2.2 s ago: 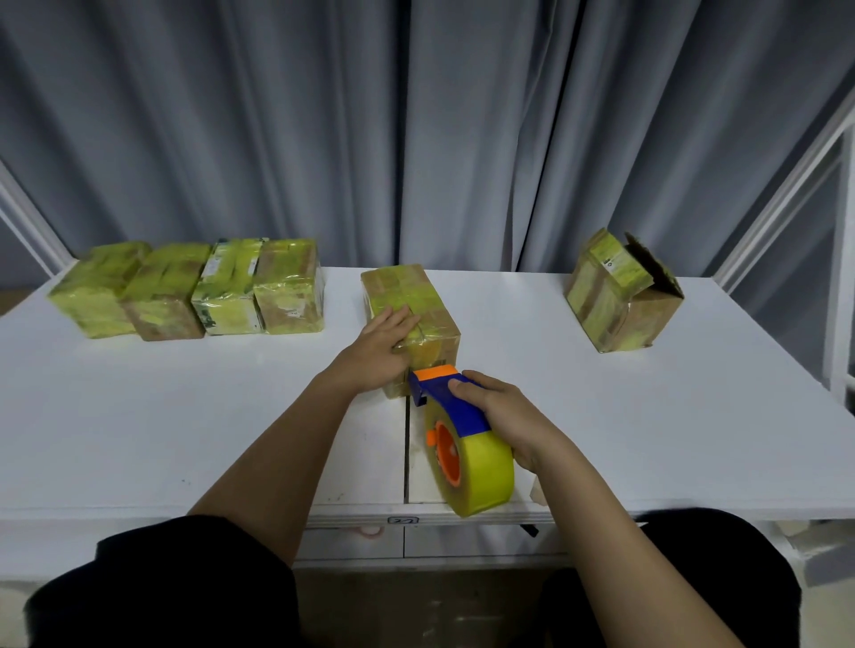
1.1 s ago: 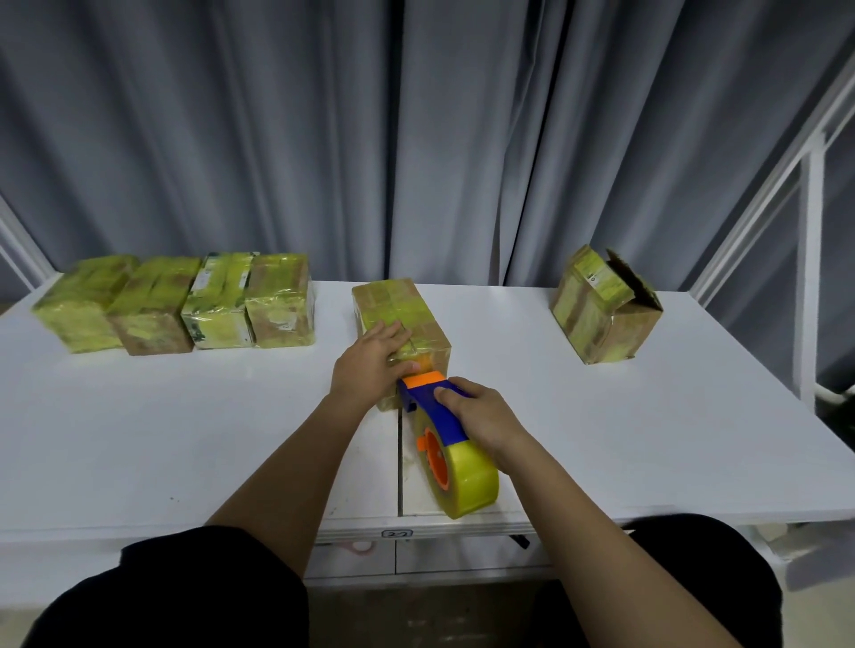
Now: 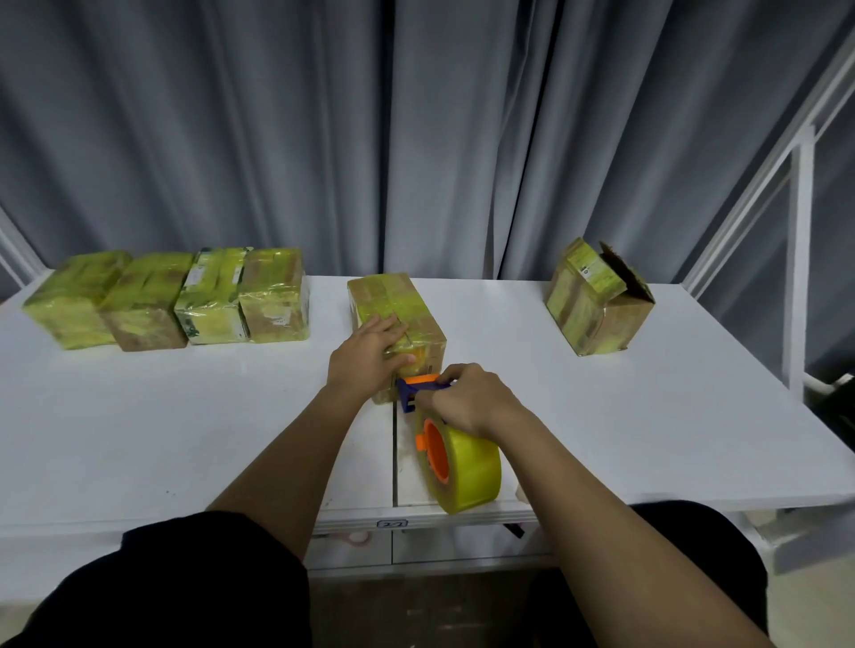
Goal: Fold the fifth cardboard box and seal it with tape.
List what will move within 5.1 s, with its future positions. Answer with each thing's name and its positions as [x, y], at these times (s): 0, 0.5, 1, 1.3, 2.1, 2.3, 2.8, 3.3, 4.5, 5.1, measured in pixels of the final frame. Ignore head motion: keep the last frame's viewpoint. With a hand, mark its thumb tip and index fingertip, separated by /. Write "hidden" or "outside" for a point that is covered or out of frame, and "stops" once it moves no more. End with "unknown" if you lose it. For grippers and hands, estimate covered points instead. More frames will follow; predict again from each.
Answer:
closed cardboard box with yellow tape: [397, 330] [396, 330] [366, 337] [366, 340] [360, 343] [358, 345] [355, 347] [355, 346] [315, 355] [333, 355]
blue and orange tape dispenser: [449, 441] [448, 439] [479, 407] [479, 405] [469, 401] [466, 402] [459, 405] [490, 401] [489, 400] [508, 346]
left hand: [414, 351]/[405, 316] [414, 352]/[405, 317] [407, 382]/[381, 367] [426, 343]/[399, 304] [415, 345]/[398, 303] [413, 345]/[397, 302] [412, 343]/[394, 302] [414, 344]/[397, 301] [375, 353]/[360, 308] [397, 347]/[378, 306]
right hand: [418, 397]/[433, 394] [406, 394]/[423, 391] [454, 406]/[453, 362] [448, 397]/[444, 358] [422, 385]/[440, 367] [427, 394]/[439, 363] [424, 397]/[435, 364] [465, 405]/[452, 358] [449, 392]/[456, 378] [476, 374]/[473, 314]

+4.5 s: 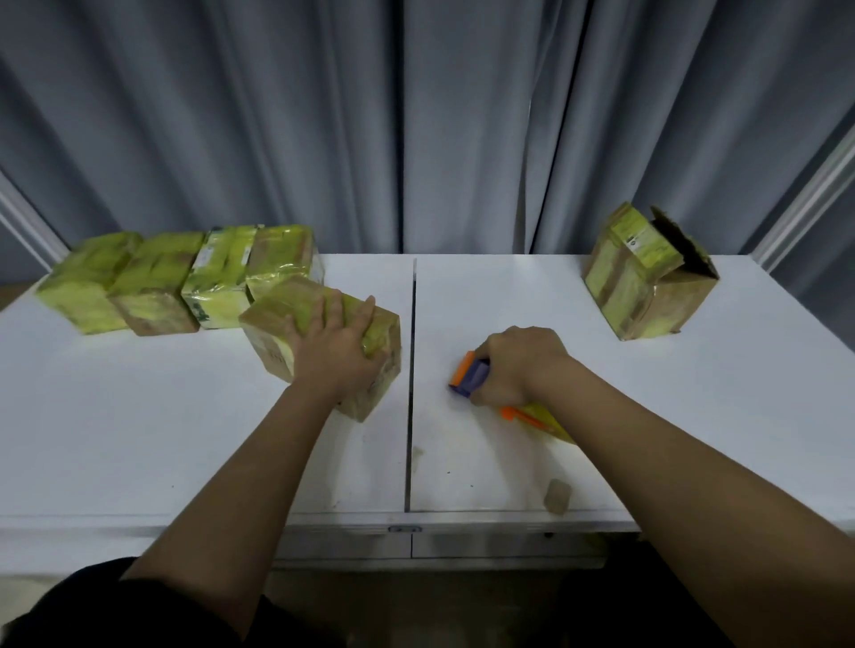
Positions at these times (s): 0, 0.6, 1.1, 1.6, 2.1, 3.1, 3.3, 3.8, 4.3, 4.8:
closed cardboard box with yellow tape: [321, 345] [337, 345] [348, 352] [353, 351] [360, 354] [412, 335] [423, 331] [419, 337] stops
blue and orange tape dispenser: [514, 397] [538, 335] [549, 367] [537, 366] [537, 366] [537, 359] [542, 358] [545, 316] [513, 364] [510, 376]
left hand: [386, 342]/[370, 292] [411, 335]/[390, 288] [397, 315]/[391, 288] [379, 324]/[375, 302] [335, 314]/[296, 291] [425, 351]/[370, 348] [438, 348]/[386, 339] [464, 266]/[479, 246] [396, 283]/[399, 295] [347, 311]/[351, 319]
right hand: [468, 388]/[477, 370] [499, 367]/[497, 297] [497, 374]/[472, 340] [392, 331]/[436, 317] [396, 339]/[427, 326] [501, 385]/[538, 352] [530, 376]/[542, 372] [547, 359]/[554, 314] [515, 359]/[525, 335] [491, 342]/[499, 339]

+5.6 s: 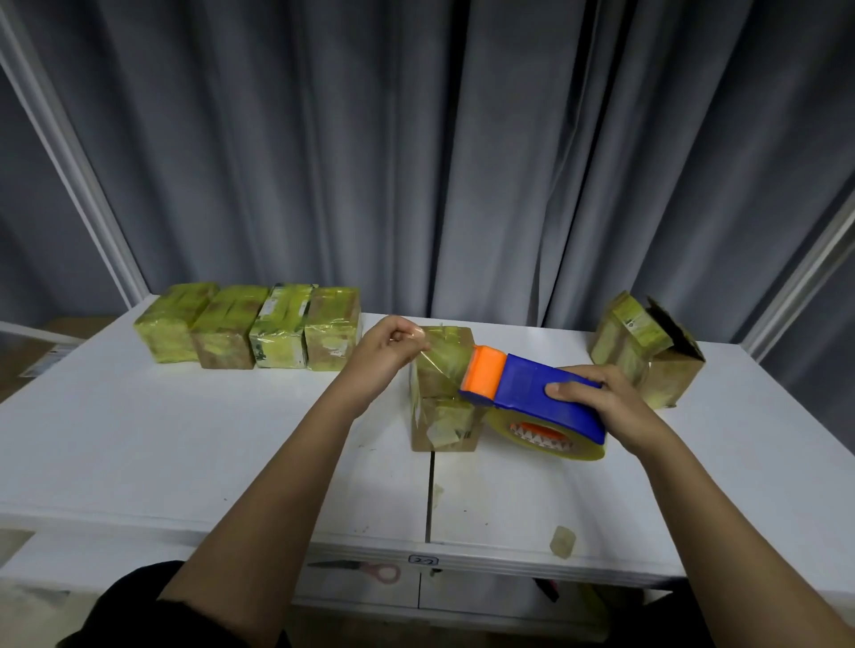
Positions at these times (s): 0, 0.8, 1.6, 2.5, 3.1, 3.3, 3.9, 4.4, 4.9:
closed cardboard box with yellow tape: [444, 387] [444, 387] [444, 387] [444, 387] [444, 387] [444, 384] [443, 382] [443, 375] [453, 364]
blue and orange tape dispenser: [536, 402] [544, 398] [548, 390] [514, 379] [518, 378] [519, 379] [562, 387] [560, 414] [519, 431]
left hand: [425, 340]/[423, 338] [422, 325]/[424, 328] [417, 368]/[417, 367] [413, 386]/[414, 408] [442, 359]/[439, 345] [483, 415]/[454, 363] [454, 404]/[444, 349] [441, 398]/[444, 347] [414, 382]/[435, 335]
right hand: [552, 389]/[534, 390] [554, 378]/[541, 383] [529, 357]/[538, 356] [491, 353]/[504, 350] [493, 354]/[503, 349] [493, 355]/[504, 349] [542, 357]/[554, 369] [547, 396]/[561, 414] [510, 410]/[498, 396]

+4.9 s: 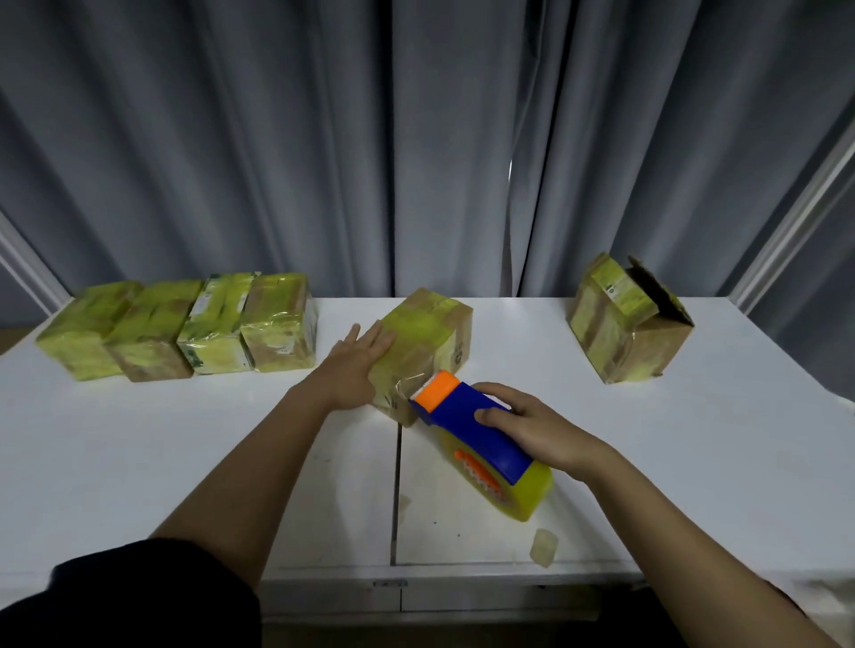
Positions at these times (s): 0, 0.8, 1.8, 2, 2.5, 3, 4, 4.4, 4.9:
closed cardboard box with yellow tape: [419, 350] [434, 351] [436, 348] [433, 345] [430, 346] [417, 341] [372, 370] [365, 371] [359, 381]
blue and orange tape dispenser: [482, 442] [486, 471] [466, 453] [460, 443] [452, 426] [459, 423] [484, 431] [495, 433] [498, 443]
left hand: [370, 379]/[391, 323] [422, 357]/[406, 328] [432, 384]/[406, 326] [427, 377]/[405, 327] [426, 368]/[400, 322] [420, 367]/[391, 332] [390, 384]/[347, 357] [404, 403]/[348, 404] [343, 382]/[350, 366]
right hand: [474, 411]/[461, 395] [464, 419]/[456, 410] [425, 394]/[442, 399] [423, 384]/[434, 388] [432, 389]/[445, 396] [445, 384]/[443, 379] [441, 416]/[447, 400] [464, 446]/[467, 404] [387, 402]/[383, 369]

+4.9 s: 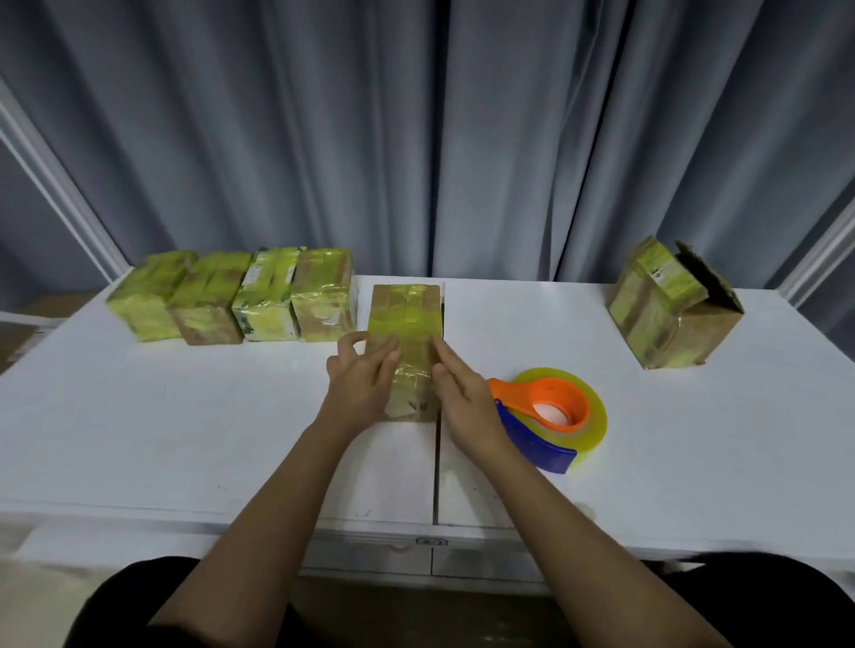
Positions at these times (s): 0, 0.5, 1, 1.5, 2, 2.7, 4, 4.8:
closed cardboard box with yellow tape: [405, 350] [400, 351] [399, 351] [397, 349] [400, 348] [409, 343] [416, 324] [390, 351]
left hand: [394, 348]/[397, 335] [360, 387]/[364, 363] [365, 435]/[365, 380] [373, 363]/[367, 373] [396, 374]/[371, 379] [369, 348]/[367, 353] [444, 363]/[372, 315] [353, 349]/[337, 325]
right hand: [436, 369]/[431, 338] [420, 358]/[412, 356] [424, 400]/[411, 360] [415, 368]/[408, 359] [412, 388]/[407, 358] [425, 356]/[407, 336] [442, 313]/[430, 289] [443, 335]/[432, 317]

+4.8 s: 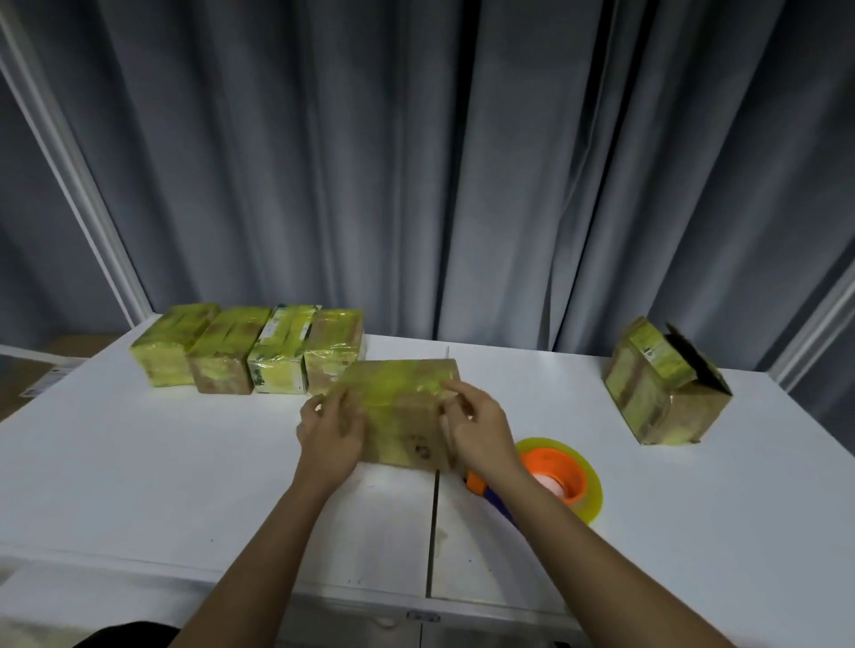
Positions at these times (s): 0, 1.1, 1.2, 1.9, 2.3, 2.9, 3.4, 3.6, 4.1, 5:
closed cardboard box with yellow tape: [397, 413] [414, 425] [417, 426] [412, 432] stops
blue and orange tape dispenser: [540, 484] [537, 481] [542, 474] [538, 474] [531, 471] [527, 475] [530, 489] [530, 490] [495, 463] [470, 468]
left hand: [361, 408]/[347, 384] [394, 429]/[374, 394] [402, 416]/[386, 378] [488, 402]/[489, 407] [483, 401]/[485, 406] [482, 399]/[482, 408] [485, 387]/[482, 394] [471, 388]/[469, 405] [409, 389]/[406, 411] [383, 373]/[386, 392]
right hand: [447, 401]/[438, 382] [519, 500]/[536, 493] [527, 493]/[544, 490] [529, 496]/[546, 469] [526, 498]/[546, 457] [518, 495]/[540, 455] [525, 491]/[526, 481] [526, 495]/[537, 459] [510, 509]/[520, 408] [485, 501]/[509, 393]

